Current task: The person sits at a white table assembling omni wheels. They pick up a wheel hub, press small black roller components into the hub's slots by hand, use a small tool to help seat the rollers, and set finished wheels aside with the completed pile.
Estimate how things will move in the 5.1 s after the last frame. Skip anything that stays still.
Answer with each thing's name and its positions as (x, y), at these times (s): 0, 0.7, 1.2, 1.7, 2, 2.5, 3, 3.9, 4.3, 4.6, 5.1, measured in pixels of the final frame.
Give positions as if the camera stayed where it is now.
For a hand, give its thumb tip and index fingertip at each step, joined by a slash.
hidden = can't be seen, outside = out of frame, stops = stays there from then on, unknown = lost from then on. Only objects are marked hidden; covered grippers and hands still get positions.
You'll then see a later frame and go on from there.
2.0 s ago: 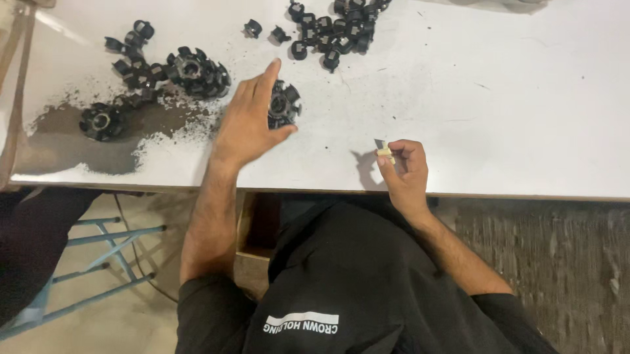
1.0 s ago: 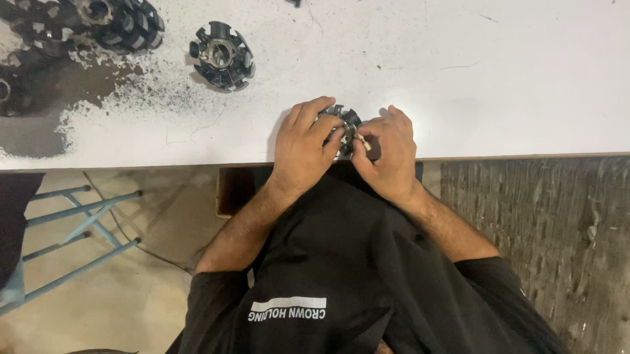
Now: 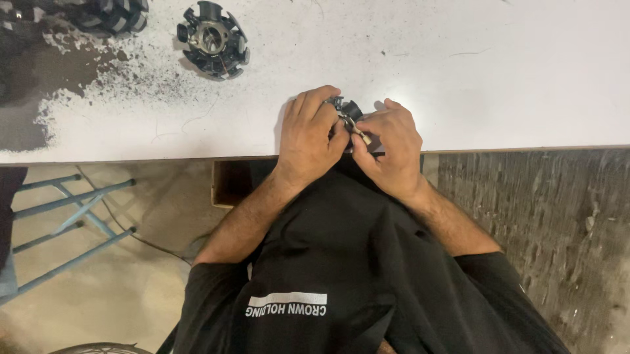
small blade with taped handle: (362, 136) (367, 135) (364, 139) (363, 138) (361, 137) (366, 120) (365, 114) (364, 131) (363, 136) stops
left hand: (338, 124)/(333, 118) (343, 122)/(337, 116) (337, 124)/(334, 122) (339, 125)/(336, 119) (335, 119)/(329, 117) (337, 118)/(327, 107) (328, 112)/(329, 103) (325, 128)/(327, 118) (329, 125)/(328, 112) (323, 121)/(321, 112) (322, 127)/(322, 119)
right hand: (355, 135)/(360, 125) (360, 133)/(366, 124) (357, 137)/(361, 128) (357, 135)/(356, 129) (357, 135)/(358, 127) (358, 118)/(364, 110) (357, 115)/(363, 106) (356, 131)/(361, 121) (351, 135)/(358, 126) (347, 136)/(352, 128) (349, 135)/(353, 127)

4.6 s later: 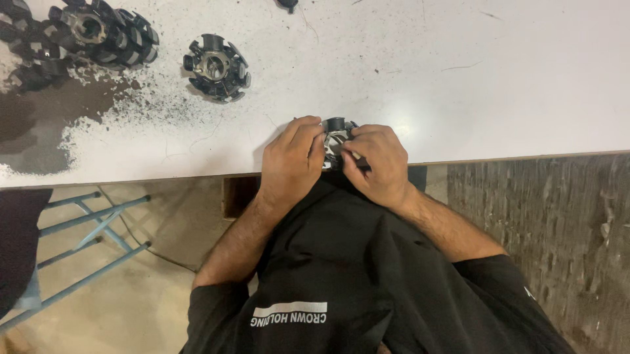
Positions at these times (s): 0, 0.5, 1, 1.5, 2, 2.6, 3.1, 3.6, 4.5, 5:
small blade with taped handle: (352, 153) (355, 152) (358, 150) (397, 109) (437, 67) (399, 114) (378, 129) (375, 136) (368, 142) (369, 142)
black slotted wheel hub: (336, 144) (329, 144) (324, 146) (323, 143) (417, 79) (465, 41) stops
black slotted wheel hub: (216, 66) (216, 66) (216, 66) (216, 66) (216, 66) (347, 135) stops
left hand: (321, 137)/(319, 129) (321, 143)/(320, 136) (319, 143)/(318, 139) (319, 141)/(319, 140) (250, 82)/(161, 26) (365, 166)/(347, 91) (336, 141)/(329, 136) (350, 139)/(345, 121) (351, 133)/(346, 129) (345, 133)/(341, 125)
right hand: (345, 151)/(348, 144) (347, 150)/(349, 143) (348, 147)/(354, 141) (345, 148)/(343, 143) (436, 76)/(442, 71) (402, 120)/(413, 112) (371, 129)/(379, 119) (370, 137)/(378, 128) (365, 141)/(366, 132) (363, 143)/(366, 133)

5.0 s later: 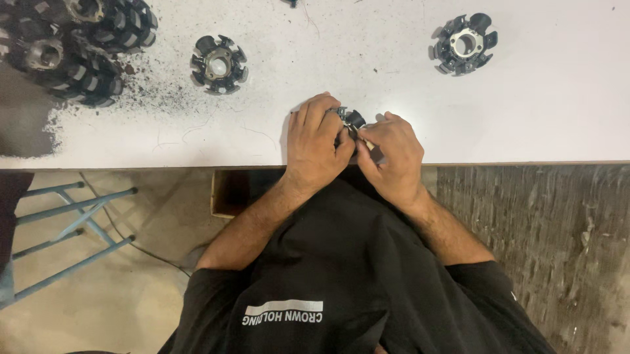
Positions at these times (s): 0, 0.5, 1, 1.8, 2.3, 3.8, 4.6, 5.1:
small blade with taped handle: (366, 142) (370, 142) (370, 130) (364, 122) (361, 146) (453, 86) (361, 140) (356, 139)
black slotted wheel hub: (345, 130) (342, 132) (340, 132) (344, 136) (346, 139) (452, 89) stops
black slotted wheel hub: (219, 65) (219, 65) (219, 65) (219, 65) (219, 65) (298, 104) (335, 133) (330, 133)
left hand: (342, 131)/(338, 123) (334, 123)/(326, 115) (337, 121)/(334, 110) (337, 136)/(342, 124) (335, 133)/(334, 123) (314, 129)/(285, 63) (336, 136)/(328, 123) (326, 134)/(325, 124)
right hand: (359, 142)/(363, 132) (366, 139)/(369, 132) (364, 130)/(370, 123) (364, 129)/(366, 121) (355, 145)/(358, 137) (447, 98)/(459, 91) (355, 141)/(360, 130) (351, 141)/(349, 130)

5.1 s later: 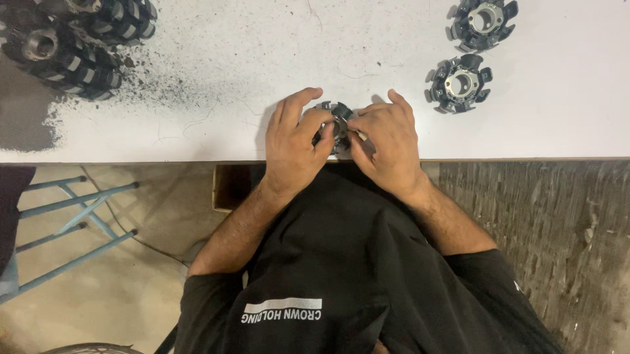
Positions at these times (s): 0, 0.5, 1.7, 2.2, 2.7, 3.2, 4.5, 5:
small blade with taped handle: (358, 133) (353, 131) (360, 134) (361, 129) (362, 124) (360, 120) (357, 131) (368, 118)
left hand: (328, 127)/(327, 118) (335, 126)/(328, 123) (330, 125)/(329, 122) (330, 124)/(329, 121) (331, 122)/(320, 111) (327, 116)/(324, 101) (326, 121)/(324, 113) (322, 129)/(322, 121)
right hand: (353, 135)/(352, 123) (348, 135)/(349, 123) (351, 132)/(353, 122) (352, 133)/(349, 126) (355, 123)/(359, 115) (353, 122)/(357, 114) (349, 129)/(352, 123) (348, 131)/(347, 125)

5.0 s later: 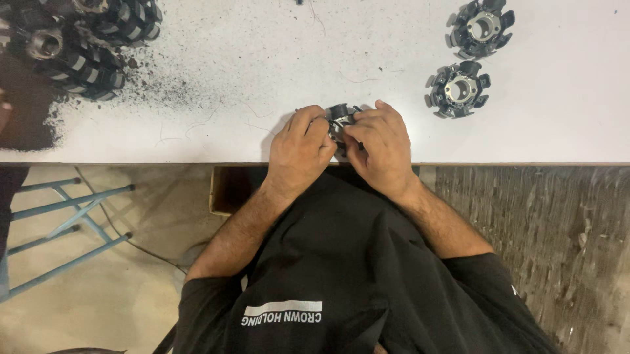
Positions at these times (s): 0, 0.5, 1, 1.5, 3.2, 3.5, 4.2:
small blade with taped handle: (369, 123) (380, 110) (372, 19) (372, 19) (365, 34) (255, 154) (392, 104)
black slotted wheel hub: (341, 130) (347, 121) (354, 123) (468, 82) hidden hidden hidden
black slotted wheel hub: (93, 3) (93, 3) (93, 3) (93, 3) (93, 3) (123, 22) (194, 66)
stack of black wheel hubs: (129, 20) (129, 20) (129, 20) (129, 20) (129, 20) (156, 38) (213, 76)
left hand: (323, 133)/(324, 125) (298, 113)/(295, 111) (279, 114)/(276, 110) (245, 112)/(242, 108) (277, 130)/(270, 96) unknown
right hand: (349, 136)/(349, 129) (375, 115)/(376, 110) (345, 154)/(362, 130) (426, 105)/(468, 87) (372, 42)/(374, 32) (269, 148)/(267, 140) (395, 110)/(399, 105)

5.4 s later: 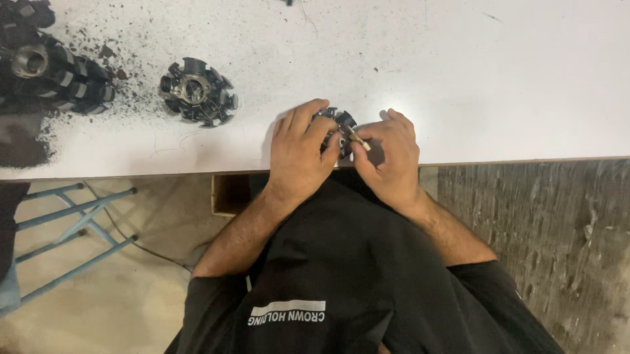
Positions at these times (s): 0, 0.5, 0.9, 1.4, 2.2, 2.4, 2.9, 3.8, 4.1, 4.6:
small blade with taped handle: (359, 140) (356, 141) (356, 144) (358, 143) (354, 143) (353, 144) (352, 141) (354, 127) (355, 127) (351, 145)
left hand: (337, 138)/(332, 127) (338, 141)/(334, 133) (331, 138)/(326, 137) (336, 141)/(330, 130) (332, 134)/(326, 135) (327, 135)/(323, 136) (325, 130)/(319, 131) (321, 125)/(319, 114) (317, 132)/(318, 125) (322, 133)/(321, 124)
right hand: (356, 144)/(363, 134) (353, 142)/(357, 135) (353, 145)/(357, 138) (354, 145)/(357, 136) (350, 144)/(353, 137) (349, 145)/(352, 138) (352, 142)/(352, 136) (351, 130)/(352, 121) (350, 130)/(352, 121) (346, 145)/(349, 138)

